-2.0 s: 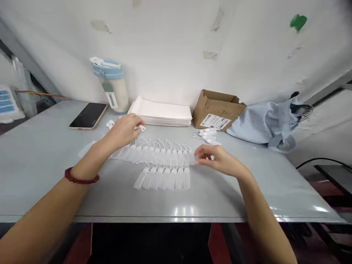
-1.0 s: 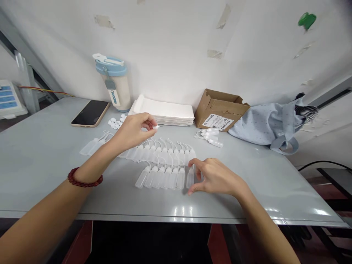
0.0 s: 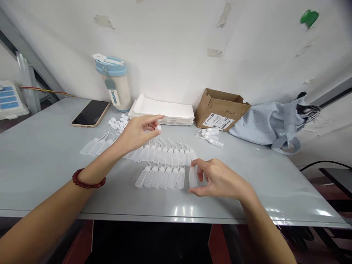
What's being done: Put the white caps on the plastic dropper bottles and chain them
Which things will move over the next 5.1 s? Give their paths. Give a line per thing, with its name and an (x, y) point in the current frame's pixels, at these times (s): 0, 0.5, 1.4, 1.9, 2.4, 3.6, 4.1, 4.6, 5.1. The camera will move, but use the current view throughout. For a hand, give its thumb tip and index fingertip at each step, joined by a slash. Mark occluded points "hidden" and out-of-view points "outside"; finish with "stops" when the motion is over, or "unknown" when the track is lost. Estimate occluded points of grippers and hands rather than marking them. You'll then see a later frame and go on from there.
translucent plastic dropper bottle: (193, 177) (190, 154) (187, 156) (185, 158) (184, 160) (185, 159) (182, 157) stops
small white cap: (159, 128) (179, 145) (185, 148) (182, 150) (181, 154) stops
left hand: (161, 131)/(165, 118) (183, 147)/(182, 142) (187, 149)/(187, 144) (185, 151)/(184, 149) (182, 154)/(185, 154) (184, 154)/(181, 159) (182, 152)/(169, 161) (183, 156)/(180, 157) (183, 153)/(176, 162)
right hand: (192, 191)/(192, 170) (189, 162)/(189, 146) (183, 162)/(187, 148) (182, 162)/(184, 152) (180, 166)/(182, 154) (182, 160)/(182, 153) (182, 161)/(181, 154) (182, 160)/(182, 152) (185, 161)/(183, 152)

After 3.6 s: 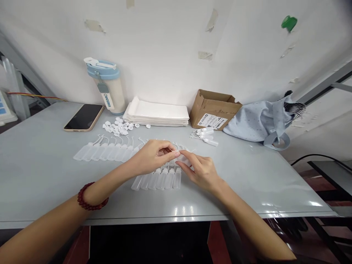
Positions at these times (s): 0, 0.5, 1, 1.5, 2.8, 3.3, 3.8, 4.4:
translucent plastic dropper bottle: (182, 159) (178, 158) (181, 158) (180, 157) (188, 157) (214, 144) (214, 143) (214, 141)
small white cap: (178, 153) (176, 154) (175, 154) (177, 155) (183, 154) (207, 144) (207, 142) (207, 141)
left hand: (180, 154)/(178, 159) (179, 152)/(167, 162) (180, 156)/(177, 157) (179, 154)/(173, 163) (180, 156)/(182, 157) (145, 128)/(150, 126) (146, 127)/(151, 128) (144, 129)/(147, 132)
right hand: (179, 161)/(179, 154) (179, 162)/(178, 154) (180, 161)/(179, 153) (182, 161)/(179, 153) (188, 158)/(183, 158) (210, 145)/(211, 145) (194, 157)/(193, 146) (189, 169)/(186, 152)

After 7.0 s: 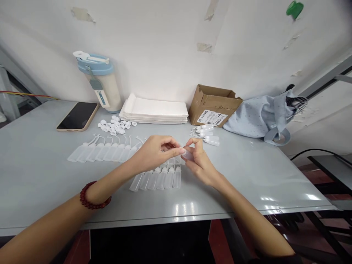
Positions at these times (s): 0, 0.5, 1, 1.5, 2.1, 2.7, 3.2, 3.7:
translucent plastic dropper bottle: (188, 155) (188, 156) (187, 160) (185, 160) (189, 167) (191, 164) (190, 163) (211, 137)
small white cap: (183, 153) (182, 153) (181, 156) (182, 160) (183, 165) (186, 163) (185, 160) (206, 138)
left hand: (185, 151)/(182, 151) (184, 158)/(183, 154) (182, 156)/(176, 164) (183, 156)/(172, 168) (182, 165)/(181, 172) (185, 164)/(184, 166) (187, 163)/(182, 169) (175, 146)/(177, 136)
right hand: (188, 163)/(188, 150) (191, 168)/(186, 150) (189, 168)/(182, 152) (189, 166)/(179, 139) (194, 178)/(174, 160) (195, 175)/(179, 161) (195, 170)/(179, 156) (212, 140)/(206, 132)

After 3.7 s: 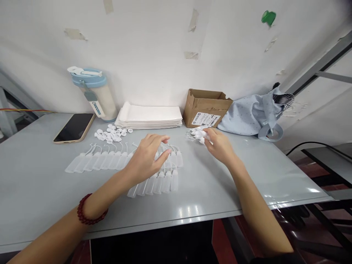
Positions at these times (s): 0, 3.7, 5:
translucent plastic dropper bottle: (206, 138) (206, 145) (206, 146)
left hand: (170, 150)/(172, 140) (107, 145)/(109, 147) (147, 139)/(147, 142)
right hand: (207, 141)/(200, 134) (202, 145)/(202, 146) (181, 165)/(179, 151)

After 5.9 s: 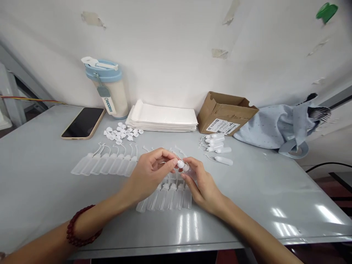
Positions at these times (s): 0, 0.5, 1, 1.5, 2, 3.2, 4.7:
translucent plastic dropper bottle: (188, 169) (187, 173) (188, 177) (187, 177) (185, 177) (189, 180) (186, 184)
small white cap: (180, 164) (183, 170) (181, 172) (179, 172) (178, 171) (182, 176) (183, 186)
left hand: (178, 160)/(180, 164) (181, 167)/(181, 170) (180, 172)/(184, 170) (181, 174)/(181, 175) (180, 170)/(172, 183) (183, 177)/(187, 168) (187, 181)/(182, 195)
right hand: (185, 175)/(182, 161) (183, 177)/(180, 164) (182, 181)/(182, 165) (184, 181)/(181, 166) (182, 182)/(179, 169) (183, 184)/(183, 168) (186, 182)/(186, 188)

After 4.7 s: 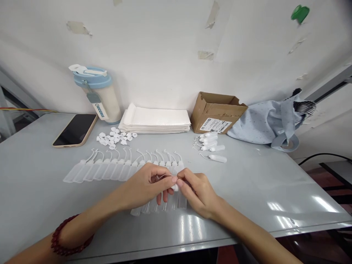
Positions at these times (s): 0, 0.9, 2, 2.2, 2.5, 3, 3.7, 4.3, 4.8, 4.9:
translucent plastic dropper bottle: (178, 184) (181, 177) (184, 181) (185, 184) (184, 186) (198, 162) (222, 149) (222, 149) (219, 154) (219, 154)
small white cap: (175, 186) (180, 183) (182, 187) (182, 186) (181, 188) (192, 159) (213, 149) (214, 148) (212, 153) (212, 153)
left hand: (179, 181)/(174, 195) (181, 186)/(179, 192) (177, 191)/(181, 191) (179, 191)/(181, 188) (179, 192)/(176, 195) (145, 154)/(146, 152) (119, 140)/(112, 145) (120, 139)/(114, 140) (132, 141)/(128, 140) (133, 142)/(130, 141)
right hand: (179, 182)/(179, 189) (184, 171)/(181, 175) (184, 169)/(178, 173) (184, 167)/(178, 172) (182, 169)/(177, 175) (197, 151)/(194, 161) (215, 149)/(215, 146) (213, 151)/(213, 148) (187, 189)/(190, 187) (184, 197)/(189, 187)

